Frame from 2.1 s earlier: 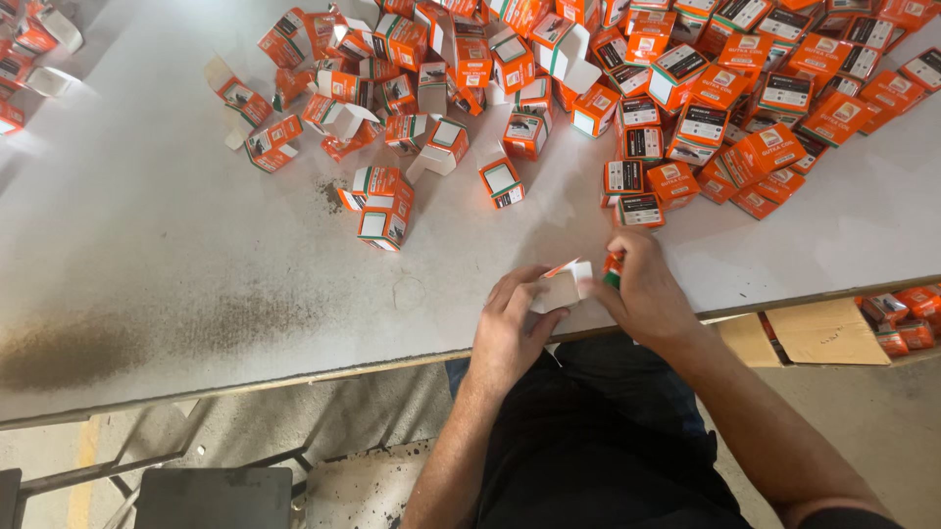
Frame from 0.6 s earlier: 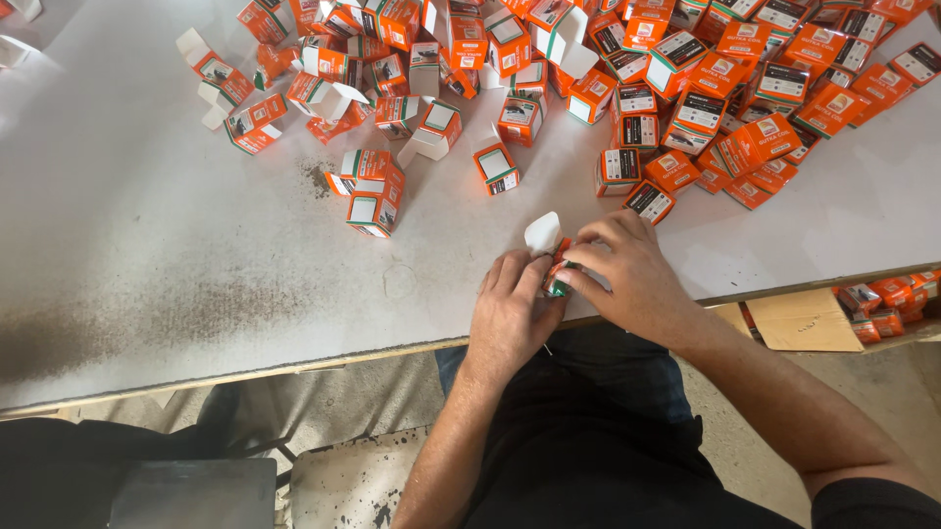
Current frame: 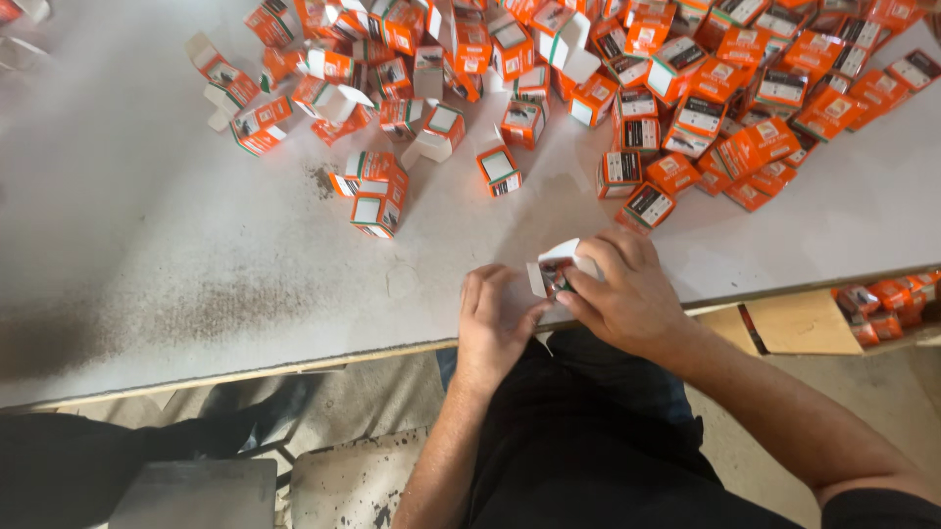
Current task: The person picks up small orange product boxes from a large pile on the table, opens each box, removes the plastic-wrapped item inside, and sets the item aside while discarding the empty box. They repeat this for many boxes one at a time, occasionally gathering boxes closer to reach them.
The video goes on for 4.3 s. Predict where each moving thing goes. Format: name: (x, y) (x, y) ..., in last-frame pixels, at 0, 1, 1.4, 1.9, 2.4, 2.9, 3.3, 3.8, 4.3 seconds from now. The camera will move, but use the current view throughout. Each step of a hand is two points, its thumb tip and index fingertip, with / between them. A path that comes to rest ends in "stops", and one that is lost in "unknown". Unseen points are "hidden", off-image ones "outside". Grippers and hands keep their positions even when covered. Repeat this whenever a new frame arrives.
small orange product box: (556, 276) (556, 286) (551, 284) (554, 288) (557, 290) (571, 269) (607, 209) stops
small orange product box: (500, 170) (500, 170) (500, 170) (500, 170) (500, 170) (500, 170) (500, 170) (519, 216) (527, 219)
orange plastic-wrapped item: hidden hidden hidden hidden hidden hidden hidden (480, 134) (625, 292)
left hand: (545, 304)/(517, 265) (555, 302)/(533, 284) (554, 305)/(531, 279) (561, 310)/(539, 282) (556, 314)/(550, 303) (548, 312)/(552, 276) (487, 82)/outside (482, 149)/(483, 118) (608, 328)/(595, 296)
right hand: (562, 298)/(571, 272) (562, 295)/(548, 276) (563, 297)/(559, 279) (563, 299)/(565, 282) (565, 309)/(565, 291) (589, 288)/(589, 275) (591, 238)/(592, 208) (518, 282)/(510, 258) (620, 256)/(602, 243)

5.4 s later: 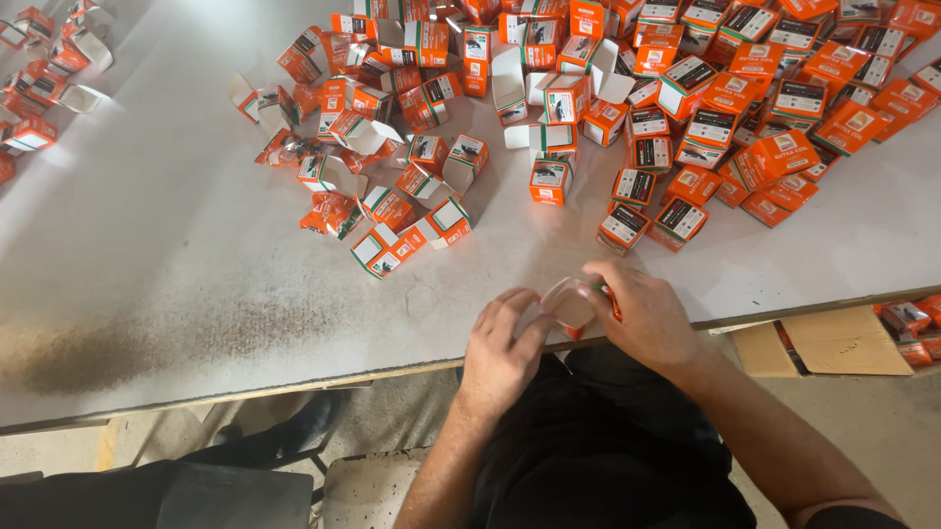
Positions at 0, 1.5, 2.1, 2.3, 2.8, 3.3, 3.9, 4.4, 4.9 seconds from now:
small orange product box: (570, 309) (553, 297) (552, 286) (555, 288) (556, 294) (560, 301) (563, 296) (683, 192) (694, 174)
orange plastic-wrapped item: (612, 303) (556, 294) (553, 287) (556, 286) hidden hidden hidden hidden hidden
orange plastic-wrapped item: (332, 215) (332, 215) (332, 215) (332, 215) (332, 215) (332, 215) (332, 215) (332, 215) (382, 272)
left hand: (543, 334)/(548, 316) (551, 320)/(544, 273) (552, 322)/(545, 288) (556, 315)/(552, 291) (560, 317)/(550, 298) (551, 322)/(529, 285) (564, 322)/(556, 310) (342, 261)/(343, 223) (409, 265)/(376, 254)
right hand: (583, 292)/(591, 268) (558, 291)/(554, 278) (558, 306)/(556, 280) (571, 293)/(597, 251) (569, 300)/(563, 278) (564, 331)/(558, 291) (572, 319)/(562, 295) (672, 224)/(689, 199) (580, 327)/(587, 300)

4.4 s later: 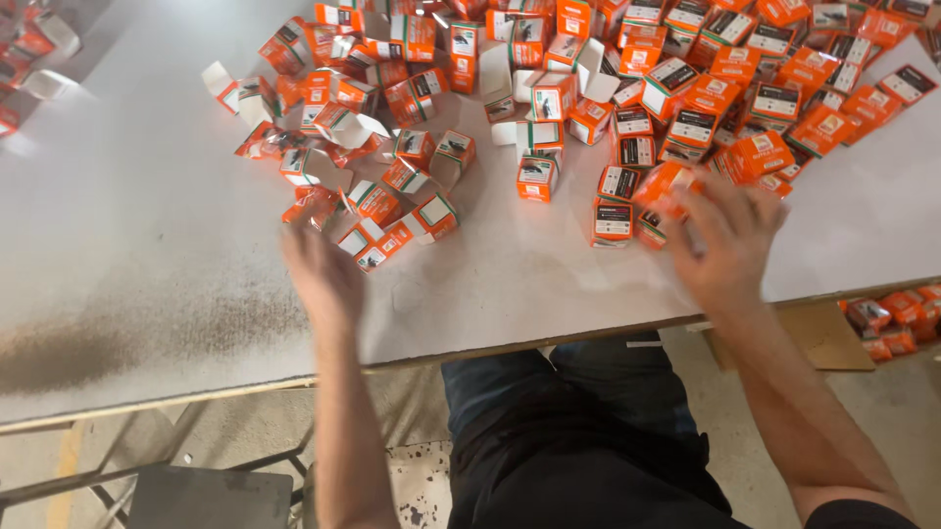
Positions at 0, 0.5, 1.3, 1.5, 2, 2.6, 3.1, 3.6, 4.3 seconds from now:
small orange product box: (666, 190) (677, 173) stops
small orange product box: (366, 245) (366, 245) (393, 296) (471, 297) (556, 287) (559, 300) (551, 292) (547, 292) (554, 288)
orange plastic-wrapped item: (312, 207) (368, 266) (574, 300) (581, 297) (598, 291) (592, 292) (587, 293) (582, 286) (558, 290)
left hand: (327, 255)/(328, 216) (396, 259)/(362, 248) (403, 307)/(382, 263) (499, 312)/(464, 300) (558, 325)/(542, 288) (555, 332)/(537, 306) (558, 316)/(537, 286) (554, 318)/(538, 269) (559, 316)/(548, 276)
right hand: (655, 220)/(671, 196) (566, 321)/(574, 294) (546, 345)/(553, 291) (545, 338)/(560, 317) (569, 275)/(577, 263) (583, 297)/(581, 282) (569, 286)/(585, 264) (585, 322)/(579, 294) (567, 293)/(559, 275)

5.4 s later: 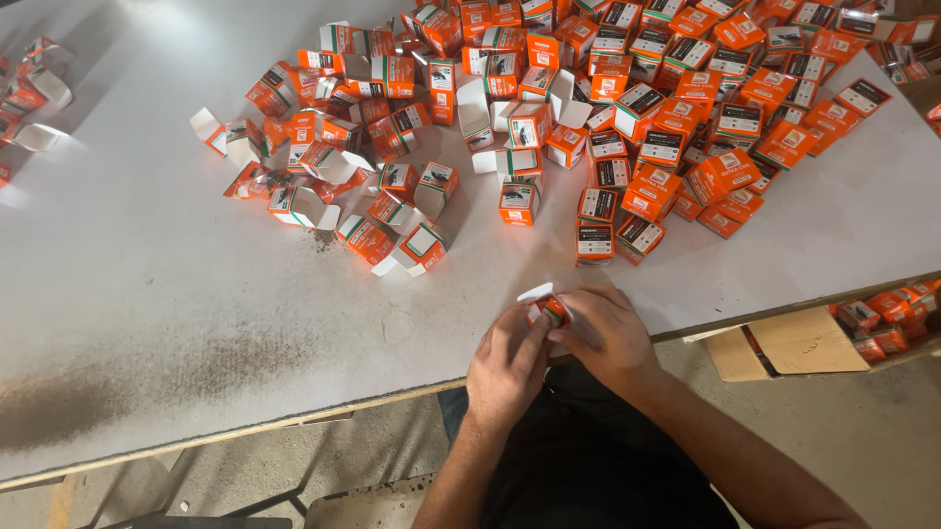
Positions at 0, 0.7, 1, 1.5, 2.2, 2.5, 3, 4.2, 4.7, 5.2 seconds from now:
small orange product box: (547, 313) (541, 325) (543, 324) (552, 322) (550, 322) (550, 322) (597, 149) hidden hidden hidden
small orange product box: (422, 247) (422, 247) (422, 247) (422, 247) (422, 247) (422, 247) (422, 247) (422, 247) (422, 247) (462, 310)
bunch of open orange boxes and packets: (331, 138) (331, 138) (331, 138) (331, 138) (331, 138) (331, 138) (331, 138) (353, 164) (360, 187) (360, 187)
left hand: (545, 337)/(544, 313) (543, 347)/(530, 330) (541, 346)/(521, 320) (547, 347)/(543, 332) (545, 347)/(546, 330) (547, 362)/(549, 346) (304, 158)/(270, 119) (319, 134)/(306, 90) (266, 275)/(206, 253) (475, 335)/(478, 295)
right hand: (554, 333)/(562, 291) (555, 333)/(541, 302) (547, 342)/(540, 312) (560, 348)/(552, 324) (561, 354)/(552, 331) (563, 356)/(555, 331) (604, 148)/(604, 120) (308, 98)/(349, 101) (419, 134)/(428, 135) (450, 163)/(436, 153)

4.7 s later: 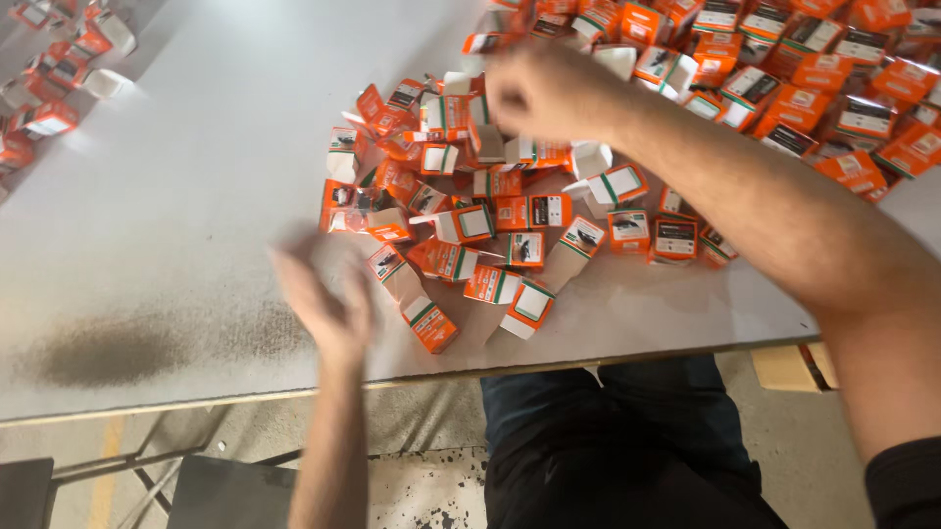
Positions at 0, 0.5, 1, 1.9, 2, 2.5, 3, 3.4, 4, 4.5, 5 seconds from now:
small orange product box: (529, 306) (537, 306) (568, 334) (638, 343) (634, 339) (618, 322) (614, 323) (619, 327) (623, 324) (633, 321) (624, 324)
orange plastic-wrapped item: hidden (518, 134) (614, 65) (681, 330) (677, 324) (682, 319) (652, 322) (625, 334) (623, 328) (632, 320) hidden
left hand: (347, 252)/(293, 225) (546, 330)/(556, 290) (566, 362)/(556, 310) (594, 367)/(623, 336) (594, 358)/(615, 333) (621, 342)/(605, 304) (622, 354)/(613, 299) (624, 355)/(619, 299) (624, 352)/(599, 317) (622, 349)/(628, 327) (618, 356)/(612, 340)
right hand: (507, 111)/(515, 112) (527, 142)/(514, 131) (592, 83)/(604, 72) (649, 326)/(655, 301) (648, 318)/(654, 296) (651, 334)/(681, 284) (657, 364)/(634, 336) (636, 343)/(625, 316) (628, 342)/(627, 310) (636, 340)/(655, 299) (628, 340)/(627, 304)

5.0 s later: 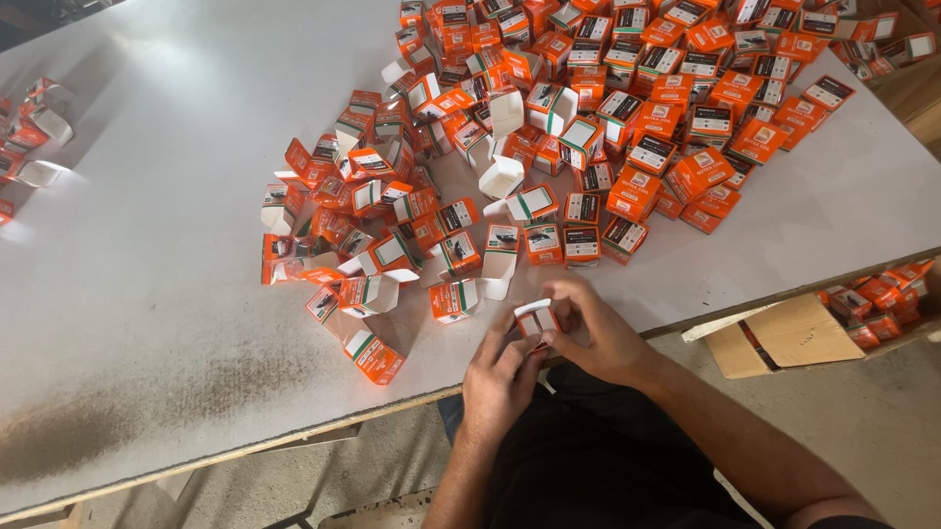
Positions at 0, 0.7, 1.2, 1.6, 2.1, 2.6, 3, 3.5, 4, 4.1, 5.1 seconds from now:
small orange product box: (537, 323) (540, 331) (592, 317) (751, 152) (764, 159) stops
small orange product box: (453, 300) (453, 300) (453, 300) (453, 300) (453, 300) (453, 300) (453, 300) (454, 293) (535, 327) (540, 339) (524, 326)
orange plastic-wrapped item: hidden hidden hidden (338, 231) (326, 217) (305, 165) (551, 355) (619, 309) (576, 319) (575, 316) (537, 319)
left hand: (539, 354)/(528, 339) (543, 354)/(525, 330) (520, 363)/(516, 341) (350, 241)/(344, 216) (338, 225)/(321, 197) (311, 183)/(295, 171) (553, 348)/(528, 333) (461, 320)/(465, 275) (547, 360)/(524, 323) (544, 374)/(531, 332) (543, 349)/(517, 293)
right hand: (548, 338)/(541, 306) (545, 349)/(539, 330) (598, 343)/(599, 327) (763, 175)/(760, 155) (769, 238)/(772, 225) (613, 310)/(611, 278) (531, 381)/(535, 303) (609, 293)/(597, 292) (551, 322)/(562, 308) (549, 316)/(557, 297) (546, 349)/(541, 305)

